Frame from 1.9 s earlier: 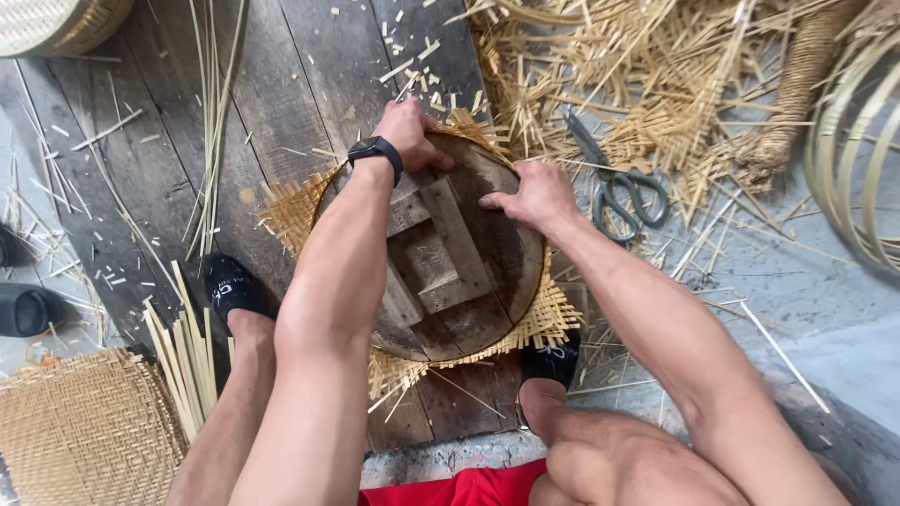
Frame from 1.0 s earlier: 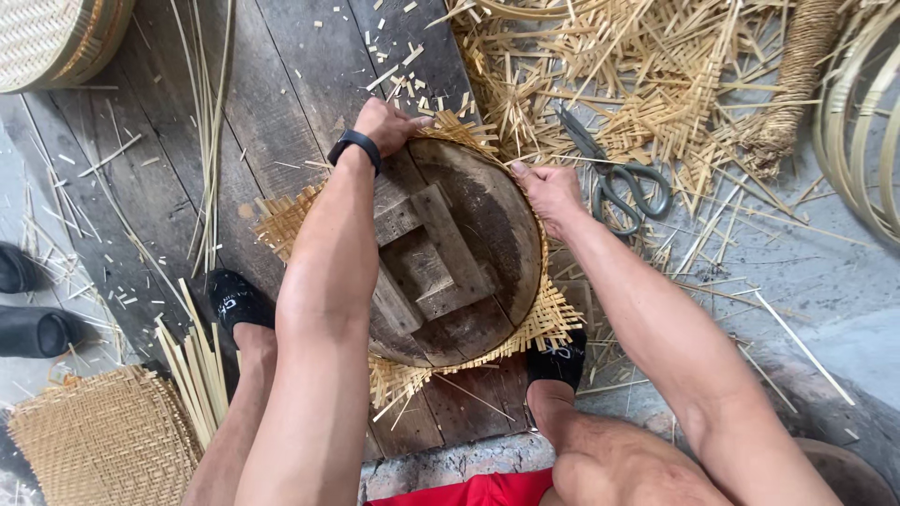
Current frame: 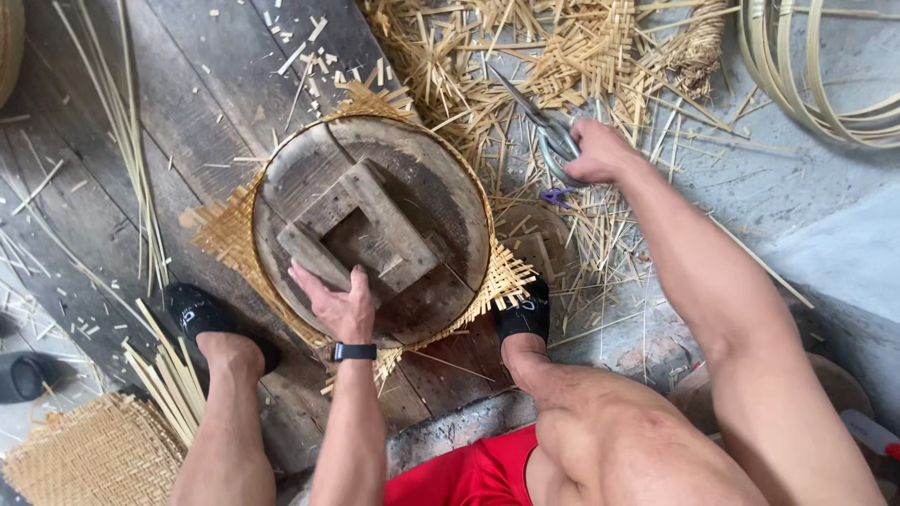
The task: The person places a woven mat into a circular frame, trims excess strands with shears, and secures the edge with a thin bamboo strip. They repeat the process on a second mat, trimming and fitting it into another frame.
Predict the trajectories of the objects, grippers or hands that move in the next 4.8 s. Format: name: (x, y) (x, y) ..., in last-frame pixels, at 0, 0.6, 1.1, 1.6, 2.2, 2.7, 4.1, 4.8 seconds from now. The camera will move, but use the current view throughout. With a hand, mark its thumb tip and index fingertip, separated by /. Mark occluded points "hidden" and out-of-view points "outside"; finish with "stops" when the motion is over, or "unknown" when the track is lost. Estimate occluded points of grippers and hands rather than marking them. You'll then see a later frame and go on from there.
round wooden mold with square handle: (371, 231) (371, 208) (369, 201) (369, 205) (369, 216) (371, 218) (373, 210) (377, 218)
woven bamboo mat in a circular frame: (370, 235) (371, 211) (369, 204) (369, 208) (367, 220) (369, 220) (371, 210) (375, 219)
large grey metal shears: (546, 126) (524, 167) (521, 134) (510, 116) (497, 137) (459, 108) (479, 112) (496, 136)
left hand: (358, 270)/(288, 262) (362, 233)/(308, 194) (364, 226)/(309, 188) (365, 235)/(311, 196) (351, 238)/(294, 189) (350, 240)/(292, 192) (364, 250)/(297, 235) (356, 248)/(298, 207)
right hand: (574, 177)/(572, 152) (538, 201)/(562, 180) (521, 154)/(557, 143) (515, 122)/(542, 113) (501, 146)/(525, 132) (473, 125)/(494, 96) (496, 118)/(518, 106) (505, 152)/(533, 125)

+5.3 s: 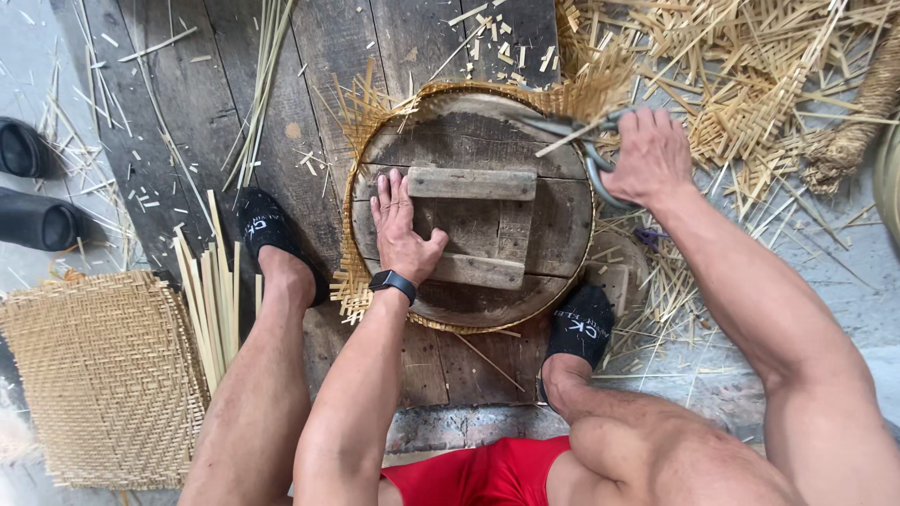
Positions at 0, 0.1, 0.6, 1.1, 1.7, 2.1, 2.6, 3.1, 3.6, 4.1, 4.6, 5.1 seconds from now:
round wooden mold with square handle: (472, 209) (472, 209) (472, 210) (473, 209) (469, 204) (468, 201) (466, 207) (466, 208) (460, 212) (454, 205) (459, 202) (462, 201)
large grey metal shears: (582, 136) (582, 133) (612, 183) (593, 140) (603, 145) (591, 114) (608, 148) (575, 107) (605, 150) (646, 179) (600, 134) (603, 139)
left hand: (436, 231)/(402, 173) (436, 232)/(402, 172) (460, 228)/(377, 228) (465, 249)/(387, 245) (453, 241)/(385, 205) (455, 240)/(385, 205) (445, 236)/(392, 176) (445, 236)/(392, 174) (433, 223)/(420, 149) (437, 201)/(422, 128) (442, 244)/(370, 225) (439, 237)/(373, 199)
right hand: (597, 148)/(630, 133) (604, 135)/(624, 132) (624, 215)/(655, 229) (613, 167)/(642, 142) (610, 174)/(644, 149) (595, 129)/(623, 107) (611, 164)/(640, 148) (582, 122)/(611, 96) (607, 168)/(639, 149) (647, 193)/(658, 185) (612, 139)/(626, 146) (608, 155)/(637, 146)

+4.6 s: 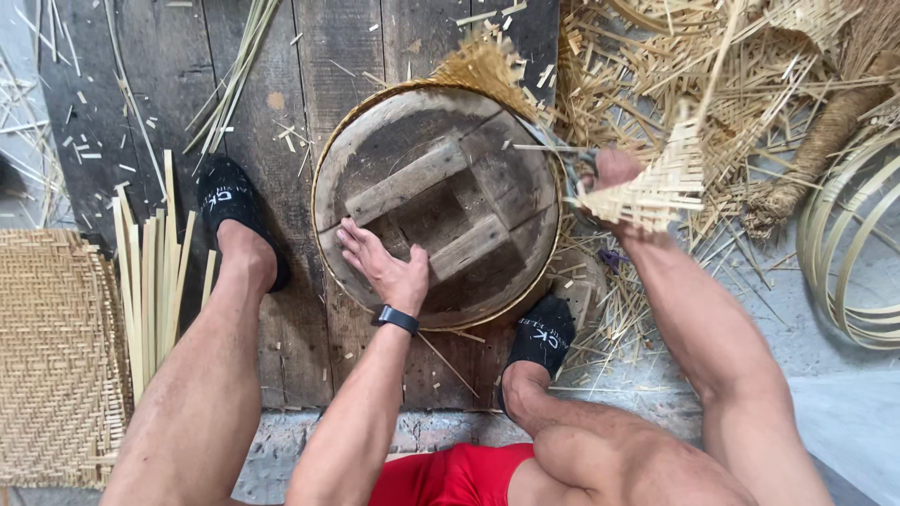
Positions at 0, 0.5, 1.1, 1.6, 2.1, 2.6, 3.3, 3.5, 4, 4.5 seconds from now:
round wooden mold with square handle: (437, 207) (442, 206) (440, 213) (442, 217) (443, 221) stops
woven bamboo mat in a circular frame: (437, 207) (442, 206) (440, 213) (442, 217) (443, 221) stops
large grey metal shears: (575, 162) (578, 167) (582, 171) (576, 177) (561, 170) (562, 185) (565, 183) (571, 182) (554, 155) (591, 175)
left hand: (415, 246)/(344, 218) (414, 239)/(352, 191) (408, 239)/(363, 173) (407, 237)/(374, 166) (402, 241)/(375, 163) (421, 252)/(340, 249) (419, 252)/(344, 220) stops
right hand: (586, 168)/(597, 177) (581, 183)/(607, 178) (592, 175)/(610, 180) (583, 188)/(606, 176) (566, 181)/(600, 193) (567, 215)/(604, 193) (585, 200)/(600, 194) (593, 193)/(607, 195) (580, 161)/(590, 168) (562, 186)/(588, 189)

